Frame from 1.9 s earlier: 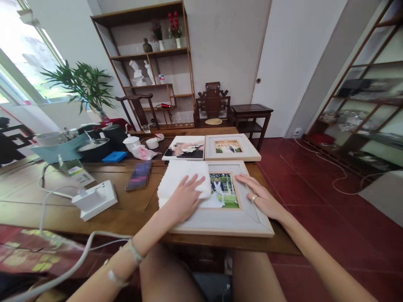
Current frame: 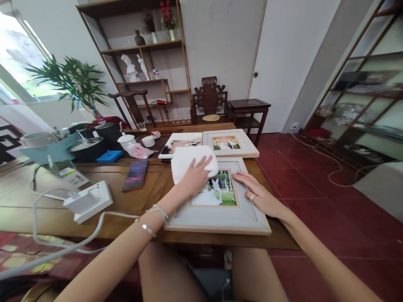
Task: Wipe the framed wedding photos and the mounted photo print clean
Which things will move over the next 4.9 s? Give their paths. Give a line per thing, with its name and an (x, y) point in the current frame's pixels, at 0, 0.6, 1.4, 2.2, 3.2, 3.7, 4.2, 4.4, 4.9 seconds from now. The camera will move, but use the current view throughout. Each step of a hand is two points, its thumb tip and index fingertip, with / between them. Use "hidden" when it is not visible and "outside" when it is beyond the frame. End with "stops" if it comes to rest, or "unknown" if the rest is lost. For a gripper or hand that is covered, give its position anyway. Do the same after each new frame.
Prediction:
white cleaning cloth: (193, 164) (217, 214) (217, 163) (218, 198) (212, 214) (199, 166) (209, 219) (188, 200) (174, 163)
left hand: (209, 177)/(211, 177) (241, 241)/(240, 238) (232, 175)/(232, 175) (238, 220)/(237, 218) (237, 241)/(235, 240) (213, 179)/(218, 179) (226, 253)/(233, 258) (209, 200)/(200, 212) (176, 171)/(181, 174)

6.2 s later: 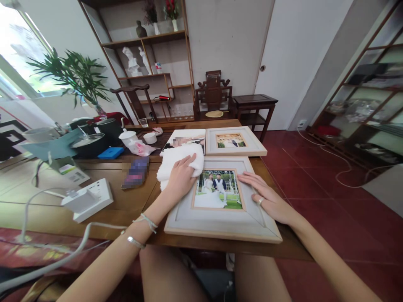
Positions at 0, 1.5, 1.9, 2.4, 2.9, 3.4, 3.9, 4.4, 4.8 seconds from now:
white cleaning cloth: (179, 164) (180, 189) (175, 196) (180, 164) (185, 215) (186, 162) (195, 223) (192, 178) (201, 176)
left hand: (192, 175)/(192, 178) (198, 208)/(197, 214) (192, 209)/(193, 216) (192, 175)/(196, 180) (198, 240)/(202, 244) (198, 172)/(200, 173) (213, 247)/(216, 248) (208, 190)/(210, 192) (217, 191)/(219, 192)

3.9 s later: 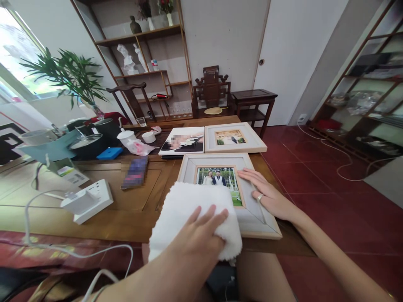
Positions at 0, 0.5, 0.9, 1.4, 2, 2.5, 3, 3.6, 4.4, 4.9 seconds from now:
white cleaning cloth: (196, 221) (192, 177) (200, 174) (208, 205) (212, 174) (217, 218) (210, 142) (198, 166) (174, 165) (178, 168)
left hand: (214, 246)/(217, 246) (208, 188)/(210, 190) (218, 189)/(219, 190) (230, 223)/(232, 224) (230, 186)/(232, 187) (237, 245)/(240, 244) (218, 157)/(224, 159) (208, 176)/(211, 181) (183, 173)/(185, 177) (192, 180)/(194, 183)

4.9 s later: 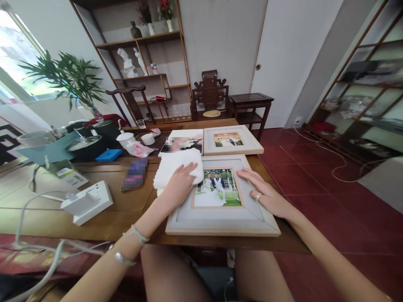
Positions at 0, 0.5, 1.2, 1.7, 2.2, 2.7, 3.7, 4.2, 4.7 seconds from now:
white cleaning cloth: (178, 169) (177, 209) (178, 184) (177, 199) (185, 167) (185, 211) (194, 231) (189, 170) (202, 198)
left hand: (191, 181)/(194, 184) (190, 229)/(194, 237) (191, 200)/(192, 205) (193, 212)/(196, 218) (197, 177)/(199, 182) (199, 233)/(205, 236) (211, 252)/(216, 250) (204, 179)/(206, 177) (219, 222)/(220, 220)

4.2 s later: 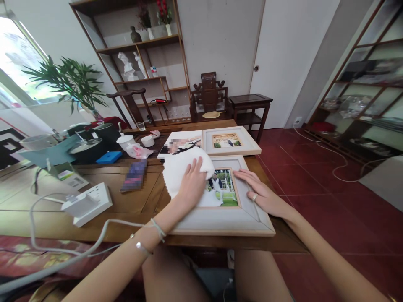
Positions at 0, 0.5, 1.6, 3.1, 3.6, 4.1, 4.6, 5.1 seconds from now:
white cleaning cloth: (187, 171) (199, 199) (216, 195) (224, 208) (169, 169) (172, 174) (178, 169) (171, 215)
left hand: (202, 180)/(204, 178) (215, 223)/(217, 221) (231, 222)/(233, 222) (242, 247)/(244, 236) (157, 176)/(159, 187) (178, 187)/(184, 195) (191, 178)/(194, 181) (184, 231)/(189, 242)
right hand: (247, 193)/(233, 174) (247, 192)/(233, 175) (247, 192)/(235, 172) (245, 183)/(238, 167) (245, 190)/(234, 174) stops

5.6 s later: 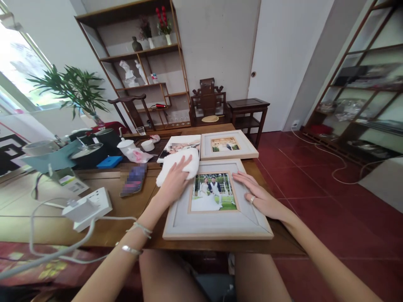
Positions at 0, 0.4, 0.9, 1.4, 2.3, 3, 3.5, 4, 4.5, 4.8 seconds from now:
white cleaning cloth: (179, 166) (175, 196) (177, 191) (182, 178) (179, 172) (194, 235) (191, 179) (206, 212) (206, 191) (212, 182)
left hand: (188, 178)/(190, 183) (189, 213)/(191, 220) (191, 203)/(193, 209) (194, 192)/(196, 194) (192, 182)/(193, 183) (212, 263)/(217, 260) (206, 187)/(210, 186) (223, 237)/(229, 230) (226, 205)/(227, 198) (229, 198)/(231, 193)

